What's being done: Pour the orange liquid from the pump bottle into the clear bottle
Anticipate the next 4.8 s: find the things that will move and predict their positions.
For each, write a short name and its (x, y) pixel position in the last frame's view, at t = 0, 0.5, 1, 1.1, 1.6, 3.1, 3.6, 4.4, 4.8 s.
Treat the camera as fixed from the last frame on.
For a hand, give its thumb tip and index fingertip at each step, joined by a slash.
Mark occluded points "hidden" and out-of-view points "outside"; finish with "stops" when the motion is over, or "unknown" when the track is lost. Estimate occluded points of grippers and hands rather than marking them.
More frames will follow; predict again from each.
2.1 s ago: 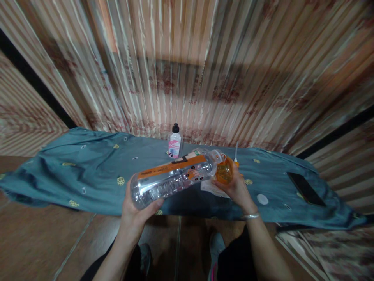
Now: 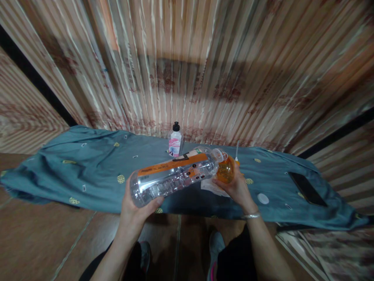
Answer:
large clear bottle with orange label: (174, 176) (174, 175) (175, 175) (175, 175) (176, 174) (181, 174) (182, 176) (184, 174) (180, 174)
left hand: (161, 194)/(143, 171) (161, 194)/(141, 171) (163, 193)/(144, 171) (163, 194)/(146, 172) (163, 190)/(149, 173) (166, 186)/(162, 179) (167, 185)/(164, 180) (173, 197)/(164, 176) (169, 194)/(158, 173)

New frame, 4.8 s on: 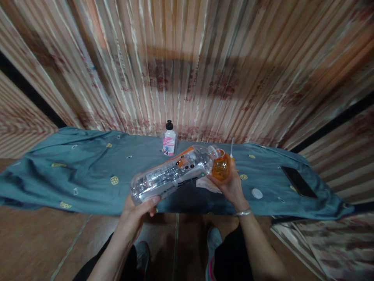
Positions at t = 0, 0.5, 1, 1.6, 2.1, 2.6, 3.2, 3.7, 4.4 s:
left hand: (162, 194)/(152, 173) (159, 194)/(152, 176) (159, 194)/(151, 178) (156, 193)/(139, 170) (158, 192)/(134, 168) (156, 190)/(143, 174) (156, 190)/(143, 173) (156, 189)/(143, 172) (155, 187)/(143, 172)

